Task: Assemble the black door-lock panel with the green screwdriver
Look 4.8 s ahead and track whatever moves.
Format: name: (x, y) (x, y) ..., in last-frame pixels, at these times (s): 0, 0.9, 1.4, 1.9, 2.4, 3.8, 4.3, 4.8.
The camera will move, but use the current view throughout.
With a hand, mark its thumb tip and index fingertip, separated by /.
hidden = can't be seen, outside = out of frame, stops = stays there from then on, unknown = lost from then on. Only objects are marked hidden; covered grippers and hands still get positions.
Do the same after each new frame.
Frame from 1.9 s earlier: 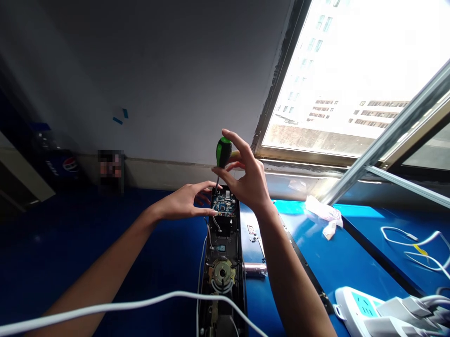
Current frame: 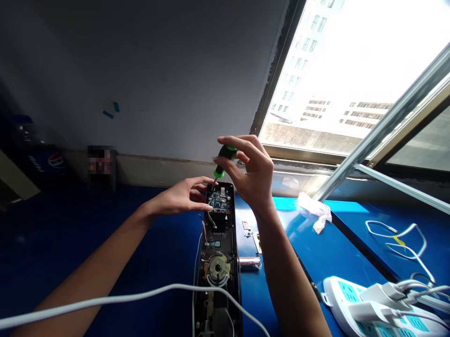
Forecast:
green and black screwdriver: (223, 162) (220, 158) (218, 158) (258, 160) (271, 173) (260, 194) (254, 194) (269, 178)
left hand: (213, 210)/(217, 184) (214, 210)/(219, 183) (215, 209)/(220, 183) (223, 207)/(227, 186) (233, 214)/(236, 190) (243, 223)/(249, 220) (243, 224)/(247, 225) (226, 214)/(236, 210)
right hand: (222, 156)/(217, 137) (222, 155)/(216, 129) (217, 162)/(210, 134) (257, 165)/(256, 128) (264, 177)/(263, 152) (256, 196)/(255, 183) (250, 198)/(250, 184) (262, 175)/(268, 157)

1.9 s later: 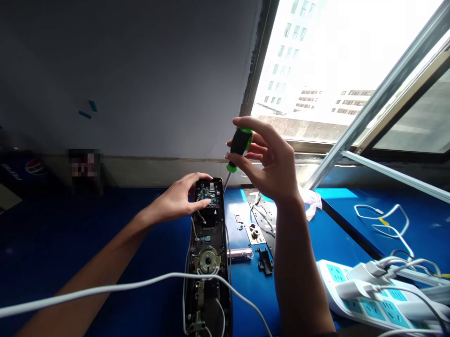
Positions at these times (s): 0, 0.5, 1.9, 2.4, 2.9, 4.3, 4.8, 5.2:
green and black screwdriver: (236, 153) (252, 165) (247, 187) (242, 187) (252, 170) (247, 156) (240, 155) (235, 155)
left hand: (211, 203)/(214, 181) (222, 208)/(225, 184) (232, 217)/(238, 213) (231, 217)/(236, 218) (213, 209)/(223, 205) (219, 214)/(222, 207) (221, 210)/(222, 207) (220, 217)/(219, 195)
right hand: (235, 157)/(232, 119) (245, 169)/(243, 144) (243, 189)/(242, 176) (238, 191)/(237, 178) (244, 168)/(250, 149) (239, 153)/(252, 131) (226, 159)/(238, 121) (229, 164)/(230, 128)

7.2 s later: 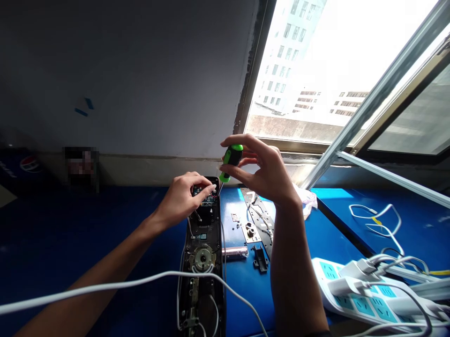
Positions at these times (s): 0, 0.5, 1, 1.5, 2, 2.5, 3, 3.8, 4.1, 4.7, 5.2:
green and black screwdriver: (230, 163) (230, 161) (226, 162) (225, 161) (227, 164) (224, 164) (225, 167) (225, 167) (228, 160) (240, 156) (240, 156)
left hand: (216, 186)/(215, 190) (216, 202)/(215, 202) (217, 217)/(216, 184) (216, 218)/(215, 186) (216, 217)/(214, 186) (216, 217)/(215, 187) (215, 217)/(215, 188) (215, 216)/(214, 189) (214, 216)/(216, 191) (218, 213)/(216, 204) (206, 200)/(210, 198)
right hand: (224, 167)/(220, 146) (225, 161)/(220, 139) (231, 152)/(219, 135) (228, 155)/(218, 136) (224, 157)/(217, 140) (230, 153)/(215, 138) (221, 161)/(215, 142) (218, 168)/(214, 147) (224, 166)/(221, 135) (235, 164)/(233, 130) (236, 163)/(233, 130)

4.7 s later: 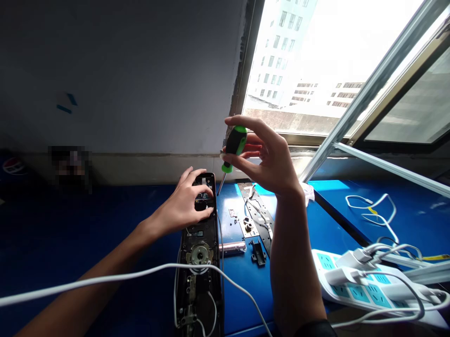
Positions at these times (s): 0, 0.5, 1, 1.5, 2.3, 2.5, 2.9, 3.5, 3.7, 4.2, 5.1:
green and black screwdriver: (233, 150) (233, 150) (233, 150) (233, 150) (236, 149) (234, 149) (232, 150) (233, 150) (235, 150) (242, 154) (237, 180)
left hand: (214, 210)/(211, 201) (200, 197)/(205, 195) (197, 193)/(203, 200) (196, 193)/(204, 199) (206, 204)/(207, 206) (197, 201)/(203, 200) (196, 200)/(203, 203) (200, 200)/(206, 203) (208, 205)/(213, 207) (210, 214)/(211, 214) (229, 223)/(229, 219)
right hand: (227, 158)/(224, 122) (228, 158)/(224, 122) (227, 158)/(223, 123) (228, 158)/(223, 123) (229, 158)/(228, 121) (227, 158)/(225, 121) (227, 158)/(224, 122) (227, 158)/(226, 122) (227, 158)/(227, 122) (236, 162)/(235, 131) (234, 182)/(233, 170)

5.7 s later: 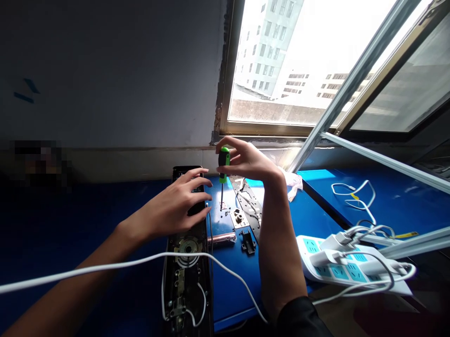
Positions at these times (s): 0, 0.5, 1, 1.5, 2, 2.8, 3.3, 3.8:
green and black screwdriver: (224, 167) (225, 140) (222, 139) (205, 134) (198, 130) (196, 133) (199, 136) (192, 135)
left hand: (210, 208)/(214, 203) (199, 210)/(203, 202) (197, 202)/(198, 203) (197, 196)/(196, 195) (202, 190)/(197, 169) (203, 194)/(199, 173) stops
right hand: (221, 171)/(219, 156) (216, 139)/(222, 103) (212, 140)/(220, 98) (196, 147)/(207, 75) (195, 141)/(195, 97) (194, 134)/(189, 99) (198, 130)/(191, 104) (197, 127)/(184, 102)

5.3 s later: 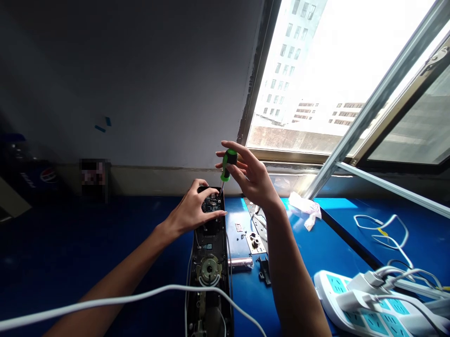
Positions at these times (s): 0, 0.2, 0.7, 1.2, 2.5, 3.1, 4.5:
green and black screwdriver: (228, 167) (230, 168) (225, 165) (251, 169) (239, 169) (240, 166) (203, 173)
left hand: (227, 214)/(220, 194) (226, 213)/(218, 196) (226, 214)/(217, 193) (225, 209)/(218, 188) (213, 228)/(213, 226) (213, 213)/(210, 215) (198, 211)/(197, 207)
right hand: (229, 168)/(222, 144) (227, 172)/(224, 150) (223, 174)/(220, 146) (242, 177)/(245, 152) (231, 171)/(241, 145) (231, 168)/(244, 137) (204, 182)/(199, 149)

